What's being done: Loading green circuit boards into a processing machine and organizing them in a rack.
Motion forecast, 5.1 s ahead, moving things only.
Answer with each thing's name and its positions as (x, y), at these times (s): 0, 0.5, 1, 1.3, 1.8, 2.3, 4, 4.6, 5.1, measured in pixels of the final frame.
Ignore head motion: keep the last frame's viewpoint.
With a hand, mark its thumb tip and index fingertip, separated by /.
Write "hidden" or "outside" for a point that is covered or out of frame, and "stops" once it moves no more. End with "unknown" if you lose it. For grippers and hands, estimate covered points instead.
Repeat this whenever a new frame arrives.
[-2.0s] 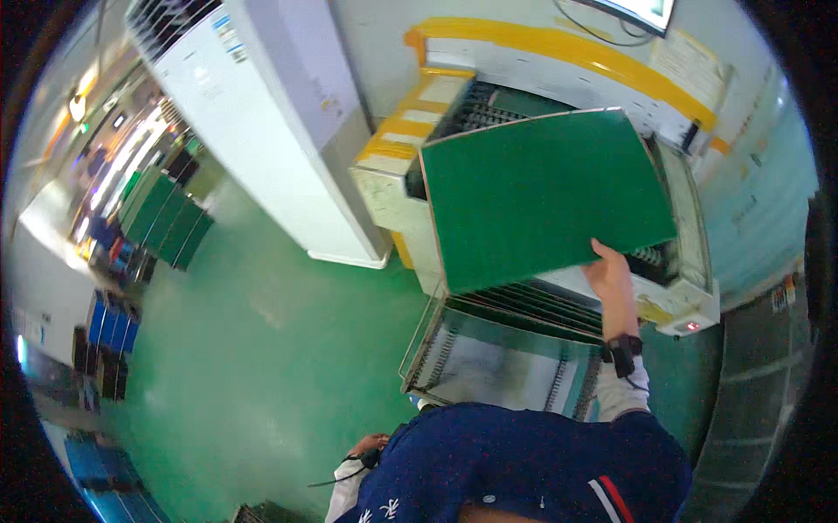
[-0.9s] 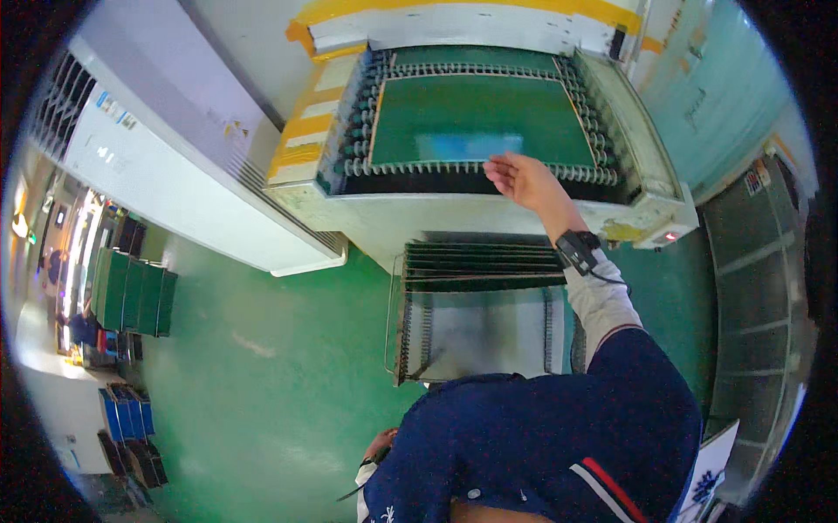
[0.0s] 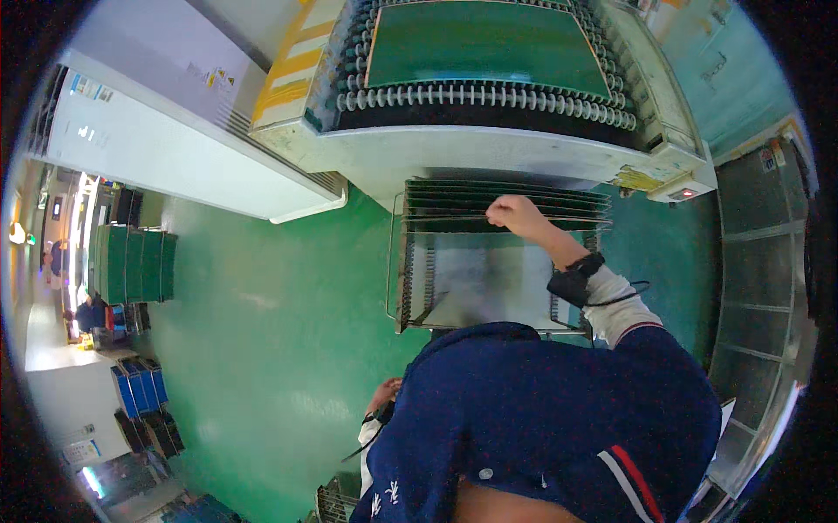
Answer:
left hand: (399, 382)/(402, 382) (292, 334)/(297, 323) (271, 325)/(277, 314) (268, 329)/(275, 318) (240, 370)/(242, 342) (224, 421)/(218, 357) (207, 435)/(177, 346) (206, 433)/(195, 390) (200, 393)/(197, 364)
right hand: (490, 212)/(490, 214) (497, 243)/(501, 236) (498, 233)/(502, 225) (497, 230)/(501, 219) (498, 228)/(500, 213) stops

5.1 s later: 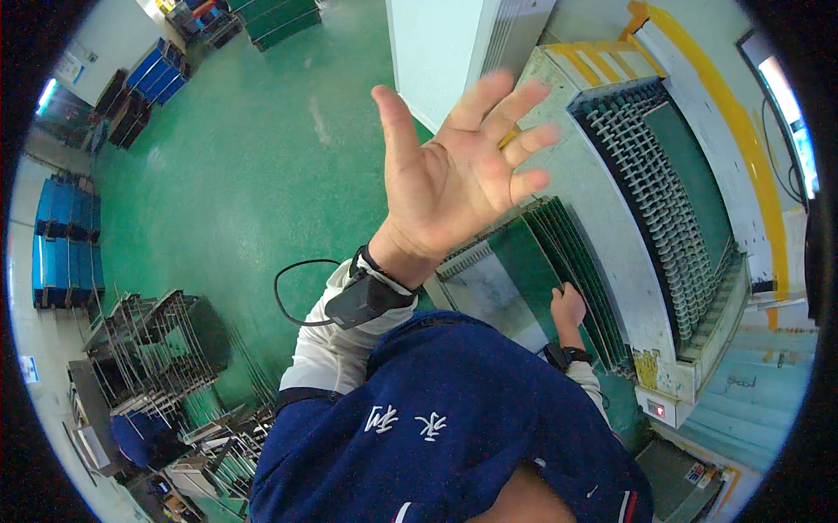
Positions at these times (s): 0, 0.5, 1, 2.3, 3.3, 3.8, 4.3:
left hand: (377, 91)/(493, 84) (379, 85)/(512, 63) (403, 84)/(439, 168) (552, 179)/(512, 178) (552, 256)/(591, 212) (530, 261)/(566, 228) (514, 285)/(550, 239)
right hand: (556, 290)/(566, 285) (556, 291)/(566, 285) (556, 290)/(567, 285) (553, 293)/(561, 289) (509, 289)/(524, 177) (502, 300)/(519, 179) (456, 366)/(435, 235)

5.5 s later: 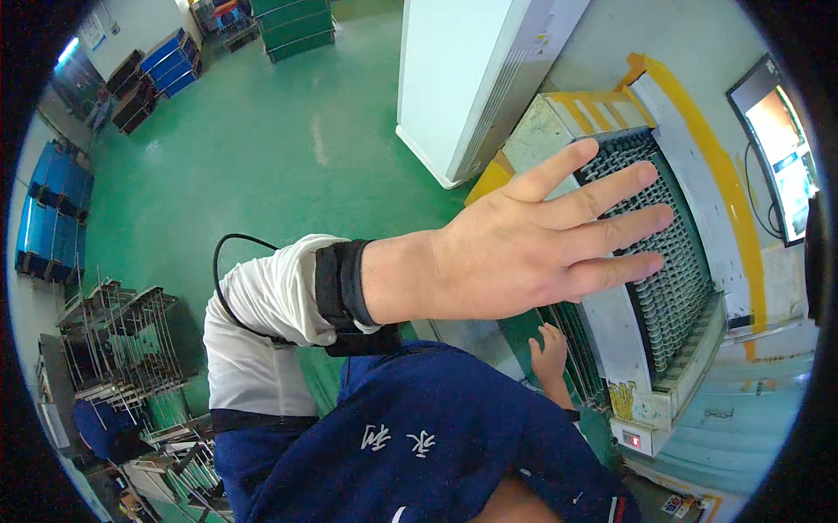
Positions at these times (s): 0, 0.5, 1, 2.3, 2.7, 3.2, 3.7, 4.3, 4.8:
green circuit board: (530, 333) (530, 333) (531, 337) (664, 254) (676, 240) (680, 230) stops
left hand: (580, 273)/(634, 260) (483, 307)/(534, 258) (559, 303)/(645, 256) (478, 260)/(481, 249) (424, 268)/(422, 256) (404, 214)/(414, 222) (522, 207)/(526, 218) (594, 345)/(652, 293) (595, 380)/(657, 317)
right hand: (533, 342)/(543, 328) (540, 339)/(551, 324) (538, 337)/(547, 334) (667, 324)/(665, 317) (662, 276)/(662, 276) (666, 250)/(654, 244) (588, 241)/(594, 219) (572, 252)/(571, 221) (584, 253)/(592, 210)

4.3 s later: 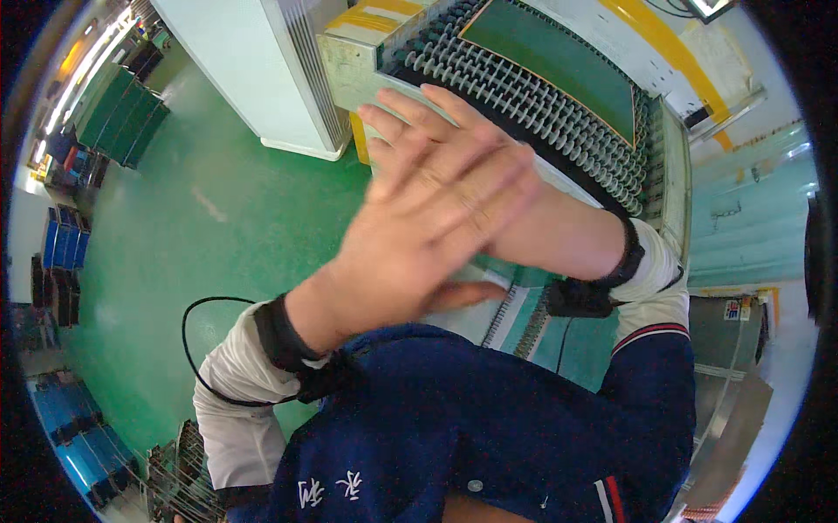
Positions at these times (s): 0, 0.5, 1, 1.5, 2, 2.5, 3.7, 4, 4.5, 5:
left hand: (493, 291)/(531, 184) (515, 337)/(557, 219) (481, 305)/(497, 175) (455, 270)/(451, 149) (461, 260)/(462, 154) (504, 306)/(540, 201) (495, 228)/(491, 216) (499, 229)/(492, 167) (463, 213)/(473, 174) (315, 228)/(323, 228)
right hand: (402, 190)/(377, 158) (404, 190)/(358, 143) (409, 221)/(368, 175) (422, 211)/(392, 172) (423, 196)/(407, 168) (398, 213)/(375, 165) (432, 275)/(431, 267) (421, 243)/(421, 224) (408, 248)/(398, 228) (487, 225)/(486, 222)

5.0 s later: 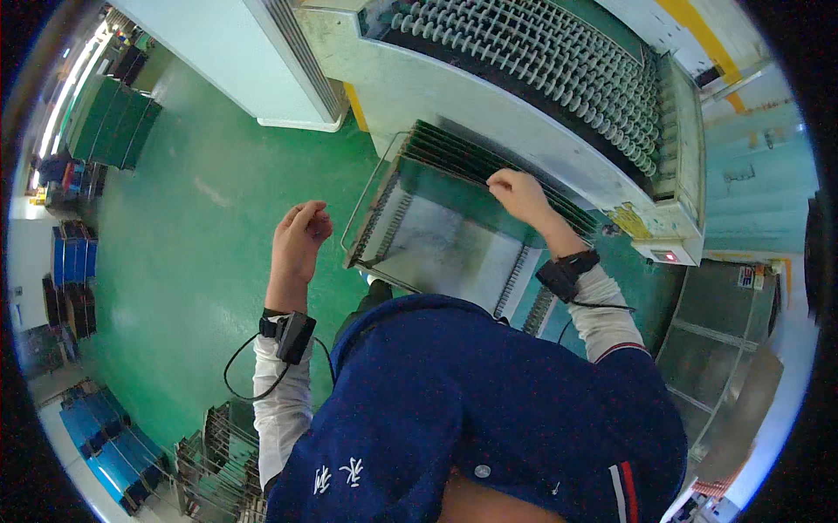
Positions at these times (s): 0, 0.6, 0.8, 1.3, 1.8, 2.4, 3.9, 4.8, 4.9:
green circuit board: (478, 203) (478, 203) (478, 203) (478, 206) (510, 181) (567, 52) (596, 53) stops
left hand: (311, 205)/(320, 205) (304, 220)/(315, 220) (312, 238)/(322, 236) (364, 260)/(373, 263) (315, 271)/(321, 274) (306, 290)/(312, 294) (317, 284)/(323, 286) (293, 268)/(302, 264) (292, 267)/(302, 263)
right hand: (493, 187)/(492, 184) (492, 213)/(488, 193) (492, 225)/(485, 203) (484, 213)/(489, 210) (548, 170)/(562, 171) (614, 113)/(616, 109) (497, 199)/(498, 192) (493, 222)/(494, 204) (493, 221)/(494, 203)

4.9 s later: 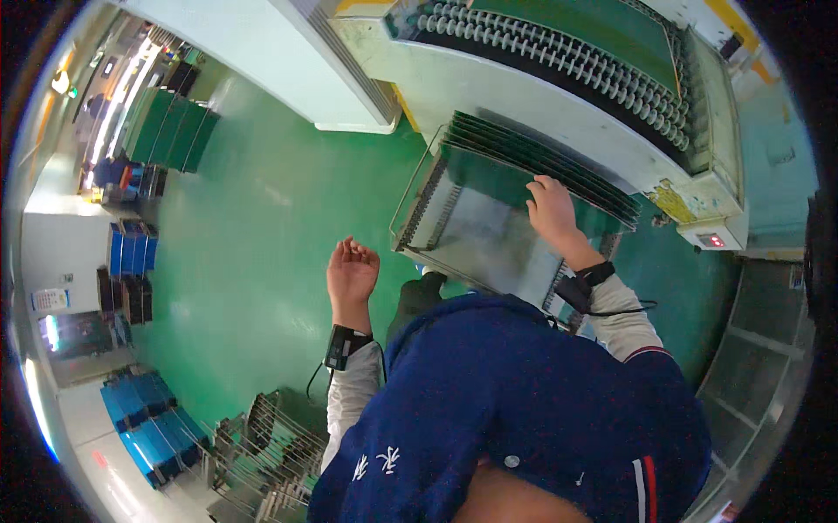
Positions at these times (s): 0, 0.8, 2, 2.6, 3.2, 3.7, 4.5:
green circuit board: (524, 190) (524, 190) (518, 192) (533, 114) (579, 78) (573, 71) (579, 65)
left hand: (339, 245)/(347, 241) (333, 223)/(344, 219) (371, 239)/(382, 239) (360, 265)/(366, 266) (344, 281)/(350, 280) stops
right hand: (532, 203)/(532, 186) (530, 194)/(529, 177) (529, 189)/(534, 189) (615, 138)/(624, 149) (596, 138)/(596, 141) (583, 126)/(572, 133) (587, 115)/(575, 123)

